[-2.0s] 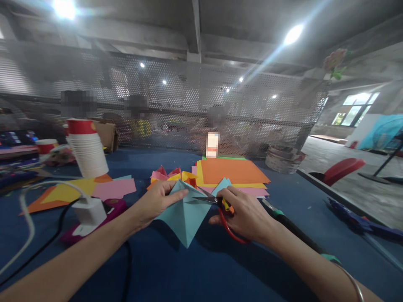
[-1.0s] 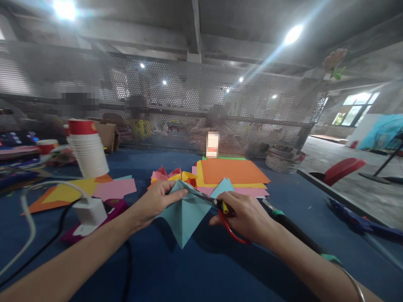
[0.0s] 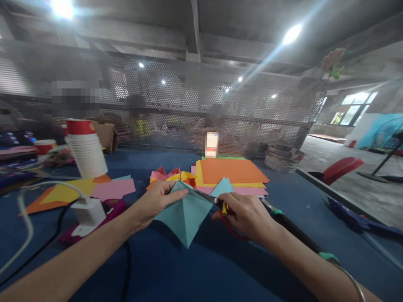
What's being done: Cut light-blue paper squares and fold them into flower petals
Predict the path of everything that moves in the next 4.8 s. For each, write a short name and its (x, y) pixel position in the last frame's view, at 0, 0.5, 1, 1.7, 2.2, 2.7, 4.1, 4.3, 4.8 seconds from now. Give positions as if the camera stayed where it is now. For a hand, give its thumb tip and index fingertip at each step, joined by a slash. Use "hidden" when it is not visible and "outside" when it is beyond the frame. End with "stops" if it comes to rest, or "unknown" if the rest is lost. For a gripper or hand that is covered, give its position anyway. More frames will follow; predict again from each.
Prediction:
light-blue creased paper square: (184, 213) (184, 217) (185, 219) (186, 222) (187, 222) (188, 223) (189, 222) (189, 224) (187, 220)
right hand: (212, 216)/(219, 204) (210, 221)/(221, 206) (210, 217)/(220, 205) (214, 217)/(217, 206) (215, 215)/(217, 205) (221, 211)/(218, 204) (214, 216)/(220, 205) (218, 216)/(220, 206) (223, 211)/(219, 204)

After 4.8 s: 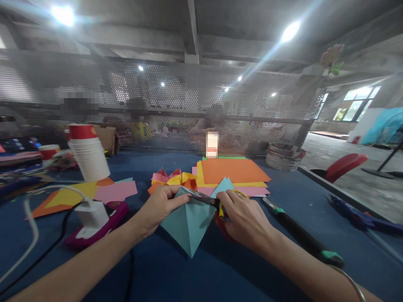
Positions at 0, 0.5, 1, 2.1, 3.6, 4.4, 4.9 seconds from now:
light-blue creased paper square: (188, 221) (187, 225) (189, 230) (192, 231) (195, 235) (195, 238) (196, 245)
left hand: (195, 196)/(194, 199) (196, 199)/(196, 199) (198, 202)/(199, 204) (200, 203)/(200, 207) (198, 200)/(202, 200) (198, 202)/(202, 205) (200, 207)/(207, 204)
right hand: (224, 211)/(220, 204) (226, 214)/(217, 205) (226, 217)/(215, 205) (227, 214)/(217, 209) (221, 216)/(220, 213) (219, 217)/(219, 211) (220, 217)/(219, 214)

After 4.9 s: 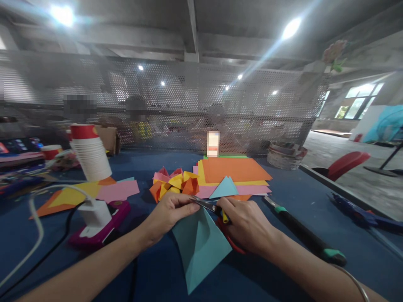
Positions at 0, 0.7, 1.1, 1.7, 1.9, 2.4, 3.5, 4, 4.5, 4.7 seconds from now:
light-blue creased paper square: (199, 243) (199, 238) (189, 238) (203, 197) (212, 184) (215, 184) (201, 211) (189, 203) stops
red and yellow handled scissors: (220, 212) (225, 202) (224, 202) (241, 186) (248, 180) (250, 180) (237, 192) (227, 191) (225, 195) (225, 195)
left hand: (202, 206)/(209, 202) (202, 204)/(205, 206) (186, 212)/(175, 212) unknown
right hand: (223, 216)/(221, 213) (217, 205)/(224, 203) (208, 211)/(215, 203) (224, 188)/(229, 182) (236, 178)/(240, 173) (236, 179)/(241, 173) (221, 197)/(226, 187) (217, 204)/(224, 188) stops

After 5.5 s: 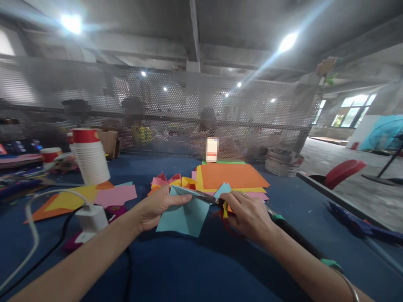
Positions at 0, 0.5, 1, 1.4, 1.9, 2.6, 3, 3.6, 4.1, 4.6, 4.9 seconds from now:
light-blue creased paper square: (184, 212) (185, 213) (185, 214) (185, 216) (188, 219) (189, 221) (188, 216) (188, 215) (188, 217) (191, 222) (191, 223)
left hand: (196, 197)/(199, 192) (195, 198)/(199, 194) (197, 197)/(201, 191) (198, 199)/(201, 193) (200, 205)/(203, 201) (201, 206)/(203, 205) (199, 195)/(199, 198) (198, 194)/(199, 198) (199, 195)/(200, 198) (201, 201)/(202, 203) (201, 202)/(202, 204)
right hand: (226, 205)/(221, 200) (226, 206)/(222, 201) (228, 206)/(224, 203) (218, 212)/(224, 203) (226, 209)/(221, 205) (225, 210)/(223, 208) (222, 210)/(223, 206) (215, 213)/(222, 205) (216, 213)/(222, 205) (224, 214)/(220, 208) (228, 214)/(220, 207)

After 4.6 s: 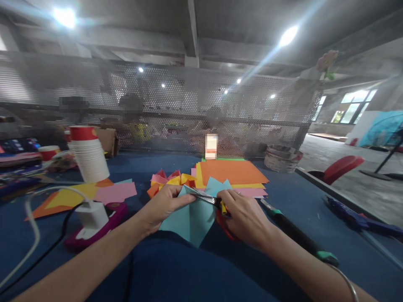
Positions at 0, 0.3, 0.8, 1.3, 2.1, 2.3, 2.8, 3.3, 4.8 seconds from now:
light-blue creased paper square: (190, 217) (190, 218) (190, 219) (190, 218) (193, 217) (193, 218) (194, 220) (195, 223) (195, 224)

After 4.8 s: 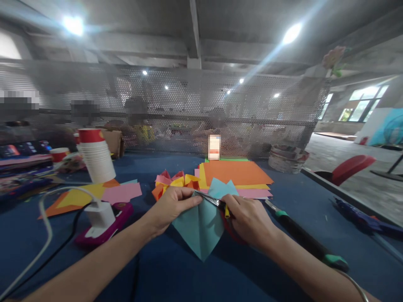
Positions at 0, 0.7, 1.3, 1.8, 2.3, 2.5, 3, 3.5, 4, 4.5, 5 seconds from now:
light-blue creased paper square: (199, 225) (200, 223) (199, 230) (202, 230) (202, 231) (202, 233) (203, 234) (195, 246) stops
red and yellow handled scissors: (223, 206) (224, 204) (222, 207) (223, 206) (223, 207) (223, 207) (225, 205) (224, 204) (220, 215) (331, 213) hidden
left hand: (206, 198)/(207, 203) (202, 192)/(203, 195) (203, 196)/(207, 195) (205, 198)/(207, 200) (205, 198)/(207, 200) (205, 199)/(205, 205) (202, 199)/(204, 203) (203, 198)/(209, 185) (197, 206)/(209, 210) outside (199, 216)/(206, 214)
right hand: (234, 208)/(225, 207) (232, 210)/(225, 205) (225, 213)/(223, 207) (231, 213)/(223, 207) (233, 213)/(224, 208) (233, 213)/(224, 208) (230, 207)/(227, 206) (228, 204)/(228, 203) (224, 215)/(222, 214) (318, 209)/(325, 208) (292, 203)/(288, 198)

